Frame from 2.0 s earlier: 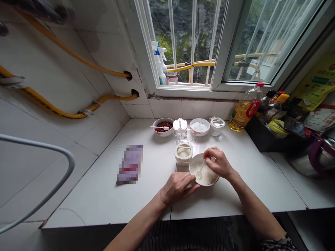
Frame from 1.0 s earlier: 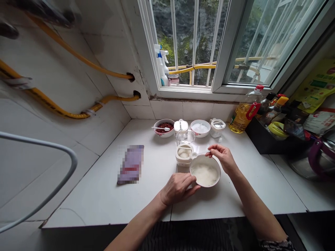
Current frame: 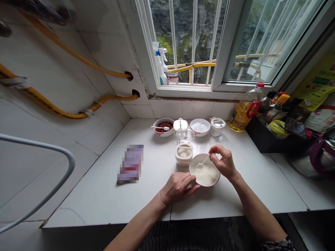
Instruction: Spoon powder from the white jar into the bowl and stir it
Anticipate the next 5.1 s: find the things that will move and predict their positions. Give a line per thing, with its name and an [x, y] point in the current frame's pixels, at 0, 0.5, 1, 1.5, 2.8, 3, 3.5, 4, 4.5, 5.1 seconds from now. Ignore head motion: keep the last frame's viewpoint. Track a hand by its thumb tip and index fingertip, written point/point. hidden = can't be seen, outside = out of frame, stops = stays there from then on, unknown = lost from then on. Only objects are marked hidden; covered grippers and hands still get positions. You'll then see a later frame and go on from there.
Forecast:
small white plastic spoon: [204, 161] [204, 164] [201, 155] [194, 153] [204, 163] [204, 162] [203, 160] [194, 151] [203, 159] [203, 162]
right hand: [212, 154]/[209, 155] [211, 156]/[208, 156] [209, 149]/[209, 149] [203, 155]/[201, 156] [211, 155]/[209, 158] [211, 155]/[209, 157] [211, 151]/[209, 151] [204, 153]/[203, 153] [212, 152]/[210, 152] [212, 153]/[210, 153]

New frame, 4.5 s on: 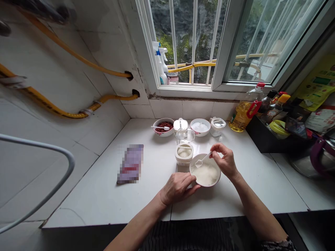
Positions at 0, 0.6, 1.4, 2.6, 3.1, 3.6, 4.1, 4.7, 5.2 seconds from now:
small white plastic spoon: [204, 159] [203, 162] [205, 162] [204, 168] [206, 163] [202, 156] [194, 152] [202, 158] [203, 164]
right hand: [212, 152]/[210, 152] [212, 153]/[210, 153] [212, 153]/[210, 153] [209, 158]/[206, 160] [212, 153]/[210, 153] [210, 149]/[209, 149] [203, 154]/[202, 153] [211, 151]/[210, 152] [210, 157]/[208, 158]

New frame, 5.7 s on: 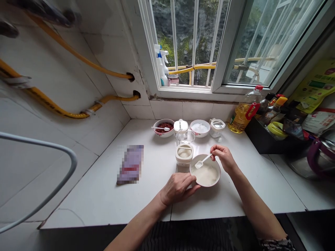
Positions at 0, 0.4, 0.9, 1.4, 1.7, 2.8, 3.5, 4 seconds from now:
small white plastic spoon: [204, 160] [197, 149] [196, 151] [202, 167] [203, 165] [198, 148] [208, 159] [207, 166]
right hand: [212, 153]/[211, 153] [206, 151]/[208, 151] [207, 153]/[207, 153] [209, 159]/[206, 162] [210, 157]/[208, 158] [207, 149]/[208, 149] [218, 150]/[216, 152] [213, 157]/[212, 159]

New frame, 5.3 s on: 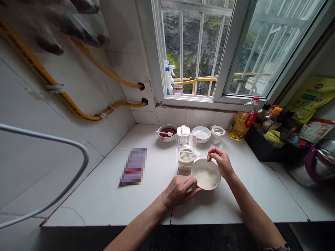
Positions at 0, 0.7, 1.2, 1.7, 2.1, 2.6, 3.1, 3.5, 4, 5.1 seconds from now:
small white plastic spoon: [199, 156] [196, 156] [201, 174] [205, 167] [203, 161] [194, 157] [203, 157] [200, 170] [204, 167] [199, 153]
right hand: [210, 153]/[209, 153] [207, 158]/[207, 158] [206, 168]/[204, 171] [213, 158]/[211, 160] [213, 156]/[211, 157] [204, 160]/[201, 162] [213, 154]/[212, 154] [208, 165]/[205, 168] [212, 159]/[211, 160] [208, 154]/[209, 154]

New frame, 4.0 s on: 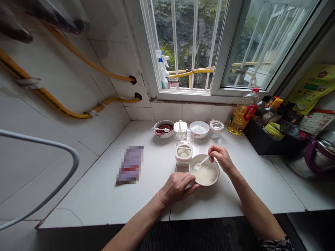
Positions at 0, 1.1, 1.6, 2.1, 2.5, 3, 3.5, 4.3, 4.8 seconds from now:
small white plastic spoon: [202, 162] [197, 149] [197, 152] [198, 164] [200, 165] [202, 161] [199, 151] [203, 159] [202, 163]
right hand: [211, 154]/[209, 155] [207, 149]/[207, 149] [208, 152]/[208, 152] [206, 160]/[203, 163] [207, 159]/[205, 162] [212, 154]/[210, 154] [208, 149]/[208, 149] [213, 154]/[210, 155] [210, 157]/[208, 157]

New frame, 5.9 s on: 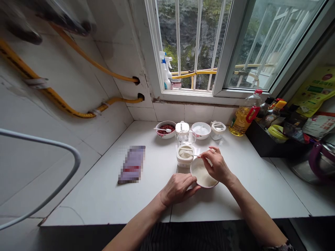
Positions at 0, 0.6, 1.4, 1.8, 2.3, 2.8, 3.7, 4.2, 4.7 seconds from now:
small white plastic spoon: [193, 155] [202, 169] [203, 162] [198, 149] [200, 153] [202, 166] [202, 162] [194, 153] [203, 159]
right hand: [203, 158]/[201, 161] [208, 163]/[206, 166] [213, 155]/[212, 155] [208, 152]/[209, 152] [212, 154]/[211, 154] [209, 161]/[207, 164] [213, 156]/[212, 157] [204, 158]/[203, 159] [214, 156]/[212, 157]

